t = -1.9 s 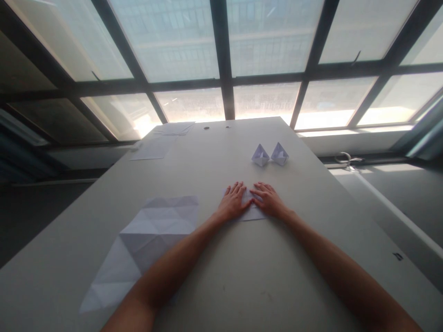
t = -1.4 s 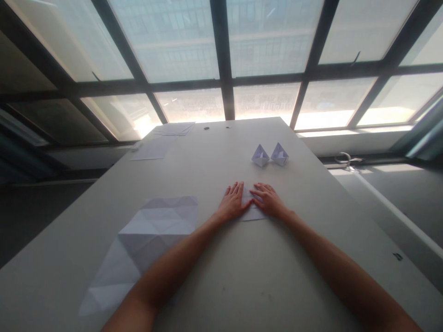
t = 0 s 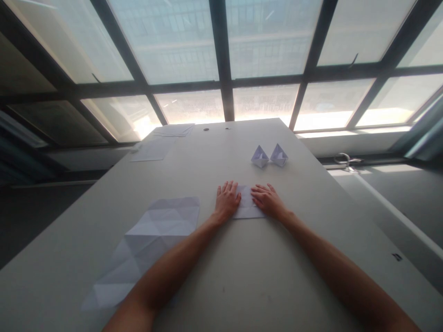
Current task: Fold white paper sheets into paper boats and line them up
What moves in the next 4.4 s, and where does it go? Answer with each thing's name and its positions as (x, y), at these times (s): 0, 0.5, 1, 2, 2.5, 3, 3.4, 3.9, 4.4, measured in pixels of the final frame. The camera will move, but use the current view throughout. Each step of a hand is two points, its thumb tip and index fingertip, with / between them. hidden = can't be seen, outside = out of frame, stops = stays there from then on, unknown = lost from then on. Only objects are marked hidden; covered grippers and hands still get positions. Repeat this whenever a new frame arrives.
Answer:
white paper sheet being folded: (246, 203) (247, 199) (251, 202) (254, 203) stops
left hand: (240, 194)/(238, 184) (238, 192)/(233, 179) (248, 198)/(253, 188) (252, 203)/(257, 201) (251, 200)/(255, 200) (251, 203)/(258, 194) (250, 207)/(260, 200) (257, 211)/(259, 195) (252, 205)/(244, 187)
right hand: (255, 200)/(249, 197) (256, 197)/(252, 195) (256, 197)/(251, 193) (256, 197)/(252, 193) (259, 195)/(252, 192) (258, 196)/(251, 191) (258, 195)/(253, 193) (258, 195)/(253, 189) (259, 195)/(254, 187)

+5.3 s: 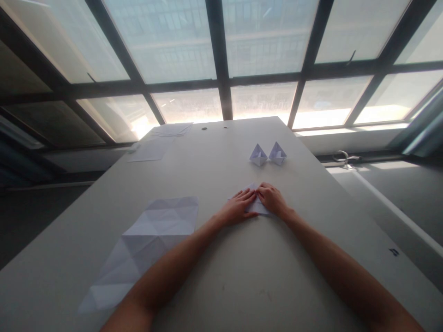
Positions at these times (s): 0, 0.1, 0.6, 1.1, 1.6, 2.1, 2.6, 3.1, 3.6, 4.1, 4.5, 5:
white paper sheet being folded: (255, 202) (253, 199) (250, 194) (249, 193) (249, 190) (250, 190) (249, 189) stops
left hand: (258, 216)/(258, 193) (258, 214)/(257, 192) (253, 203)/(252, 197) (240, 192)/(245, 187) (254, 204)/(254, 189) (250, 199)/(242, 186) (245, 196)/(238, 182) (247, 199)/(250, 188) (248, 200)/(250, 187) (246, 197)/(247, 189) (240, 190)/(244, 188) (245, 197)/(246, 188)
right hand: (258, 193)/(256, 195) (257, 193)/(254, 194) (252, 195)/(254, 197) (257, 191)/(254, 189) (254, 194)/(249, 188) (253, 195)/(259, 183) (256, 194)/(260, 182) (255, 195)/(254, 182) (252, 198)/(250, 187) (255, 194)/(251, 191) (261, 188)/(256, 189) (263, 194)/(254, 187)

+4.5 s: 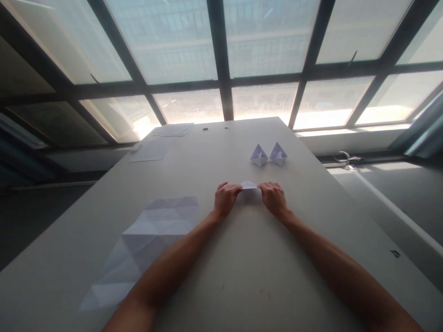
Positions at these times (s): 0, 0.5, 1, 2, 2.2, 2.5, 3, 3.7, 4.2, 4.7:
left hand: (241, 190)/(245, 189) (245, 197)/(246, 188) (250, 201)/(250, 187) (250, 199)/(250, 187) (249, 200)/(250, 187) (249, 200)/(249, 188) (249, 200)/(250, 187) (238, 192)/(236, 185) (240, 194)/(240, 188) (238, 194)/(240, 191)
right hand: (261, 189)/(256, 189) (264, 195)/(254, 187) (249, 199)/(248, 187) (249, 199)/(247, 188) (248, 199)/(249, 188) (250, 197)/(260, 186) (252, 193)/(253, 182) (258, 191)/(258, 188) (259, 190)/(261, 180) (262, 188)/(260, 175)

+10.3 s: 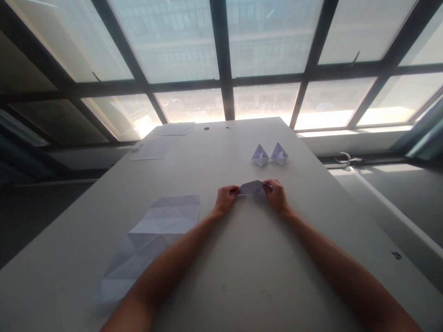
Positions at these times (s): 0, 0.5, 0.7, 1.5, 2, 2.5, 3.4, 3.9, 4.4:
white paper sheet being folded: (252, 187) (252, 183) (250, 181) (248, 180) (249, 181) (248, 178) (250, 179) stops
left hand: (241, 190)/(243, 189) (236, 186)/(238, 185) (234, 185)/(235, 182) (233, 184)/(235, 182) (233, 184)/(235, 182) (233, 184)/(234, 182) (234, 184)/(235, 182) stops
right hand: (264, 185)/(261, 185) (271, 178)/(267, 178) (277, 175)/(272, 176) (269, 186)/(269, 184) (269, 187)/(271, 184) (267, 190)/(264, 183) (269, 182)/(270, 177) (270, 180)/(270, 178) (270, 180)/(269, 180)

